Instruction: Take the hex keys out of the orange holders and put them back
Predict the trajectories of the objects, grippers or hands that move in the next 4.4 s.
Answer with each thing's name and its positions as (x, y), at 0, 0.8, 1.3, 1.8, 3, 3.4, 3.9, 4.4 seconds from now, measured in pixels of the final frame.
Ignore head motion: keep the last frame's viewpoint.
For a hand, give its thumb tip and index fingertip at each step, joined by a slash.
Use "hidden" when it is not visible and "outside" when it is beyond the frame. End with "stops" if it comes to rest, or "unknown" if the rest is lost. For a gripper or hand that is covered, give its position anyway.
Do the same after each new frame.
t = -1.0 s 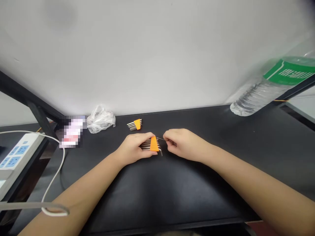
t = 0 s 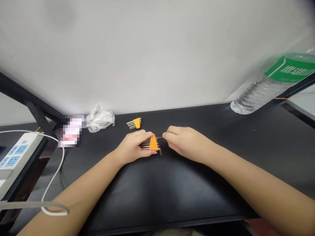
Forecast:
orange holder with hex keys: (153, 144) (156, 147) (154, 142) (164, 124) (175, 116) stops
orange hex key holder: (137, 123) (137, 123) (137, 123) (136, 124) (152, 140) (152, 141) stops
bunch of silver hex keys: (131, 124) (131, 124) (131, 124) hidden (157, 136) (157, 137) stops
left hand: (156, 153)/(155, 137) (159, 158)/(158, 140) (157, 152)/(156, 139) (139, 133)/(138, 119) (155, 145)/(153, 137) (155, 147)/(153, 138) stops
right hand: (172, 141)/(170, 144) (160, 141)/(159, 146) (157, 147)/(149, 133) (170, 128)/(162, 123) (157, 137)/(155, 131) (154, 136)/(152, 134) (156, 146)/(150, 134) (158, 144)/(152, 133)

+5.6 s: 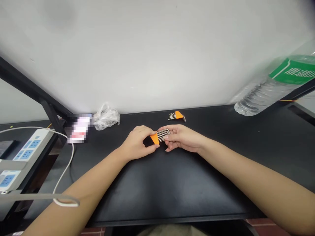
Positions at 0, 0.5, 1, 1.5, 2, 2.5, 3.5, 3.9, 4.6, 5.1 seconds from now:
bunch of silver hex keys: (163, 135) (169, 132) (171, 133) (173, 133) (172, 134) (172, 134) (170, 142) (173, 142) stops
right hand: (164, 139)/(158, 132) (172, 132)/(168, 130) (179, 133)/(172, 121) (183, 131)/(181, 131) (181, 134)/(180, 135) (180, 135)/(182, 137) (177, 140)/(176, 141) (179, 129)/(179, 132) (183, 135)/(183, 137) (183, 131)/(180, 133)

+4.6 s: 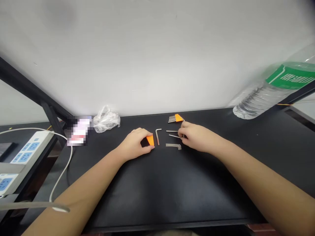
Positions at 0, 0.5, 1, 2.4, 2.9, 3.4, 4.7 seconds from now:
bunch of silver hex keys: (173, 146) (173, 146) (173, 146) (172, 148) (169, 136) stops
large silver hex key: (157, 135) (157, 135) (157, 135) hidden hidden hidden (162, 131)
left hand: (152, 147)/(153, 137) (152, 147)/(154, 137) (152, 147)/(154, 137) (152, 146)/(155, 134) (152, 146)/(155, 133) (152, 145)/(156, 132) (153, 144)/(155, 130)
right hand: (183, 138)/(183, 140) (183, 134)/(180, 136) (181, 135)/(177, 133) (179, 150)/(172, 146) (176, 140)/(169, 137) (176, 140)/(174, 141) (175, 132)/(168, 134)

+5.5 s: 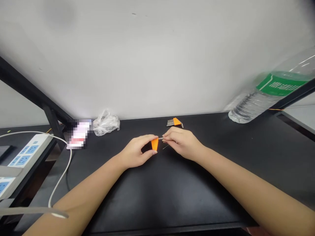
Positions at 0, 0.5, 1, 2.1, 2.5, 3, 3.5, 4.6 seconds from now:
orange hex key holder: (155, 144) (153, 142) (153, 142) (155, 143) (153, 142) (153, 142) (153, 142) (153, 137)
silver hex key: hidden hidden (173, 135) (161, 138) (157, 138) (157, 138) (157, 138) hidden
silver hex key: hidden hidden hidden hidden hidden (174, 135) (161, 141) hidden
left hand: (156, 151)/(159, 138) (154, 149)/(157, 136) (154, 149)/(156, 136) (157, 150)/(158, 137) (156, 150)/(157, 137) (155, 150)/(156, 137) (155, 149)/(157, 137) (155, 143)/(157, 129)
right hand: (168, 139)/(163, 141) (173, 131)/(171, 134) (182, 137)/(181, 139) (167, 139)/(164, 140) (175, 136)/(173, 138) (182, 140)/(183, 140) (171, 142)/(164, 143) (178, 143)/(176, 142)

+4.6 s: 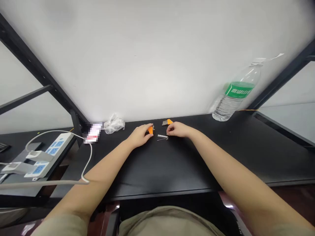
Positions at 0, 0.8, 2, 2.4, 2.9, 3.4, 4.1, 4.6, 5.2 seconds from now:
orange hex key holder: (151, 130) (154, 133) (153, 133) (155, 133) (158, 135) (154, 135) (155, 133) stops
silver hex key: hidden (166, 131) (159, 132) (161, 131) (161, 135) hidden hidden hidden hidden
left hand: (153, 135)/(154, 125) (155, 137)/(156, 126) (154, 137)/(154, 125) (156, 138)/(156, 126) (159, 140)/(161, 128) (155, 137)/(159, 129) (156, 138)/(158, 127) stops
right hand: (170, 135)/(169, 135) (169, 136)/(169, 135) (165, 131)/(163, 133) (166, 132)/(163, 134) (165, 136)/(161, 135) (169, 136)/(168, 137) (169, 138)/(168, 137) (167, 138)/(166, 138) (163, 136)/(163, 137)

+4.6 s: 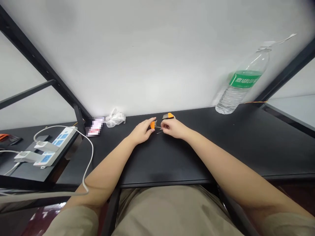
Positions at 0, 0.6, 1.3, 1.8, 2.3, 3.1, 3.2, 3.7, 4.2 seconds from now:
thin silver hex key: hidden hidden (163, 129) (163, 130) (158, 128) (157, 127) (156, 126) (157, 127) hidden
right hand: (164, 129)/(164, 130) (161, 128)/(160, 129) (168, 129)/(167, 129) (169, 132)/(169, 132) (164, 131)/(164, 131) (163, 126)/(162, 129) (162, 125)/(162, 129) (160, 126)/(158, 129) (158, 128)/(157, 131)

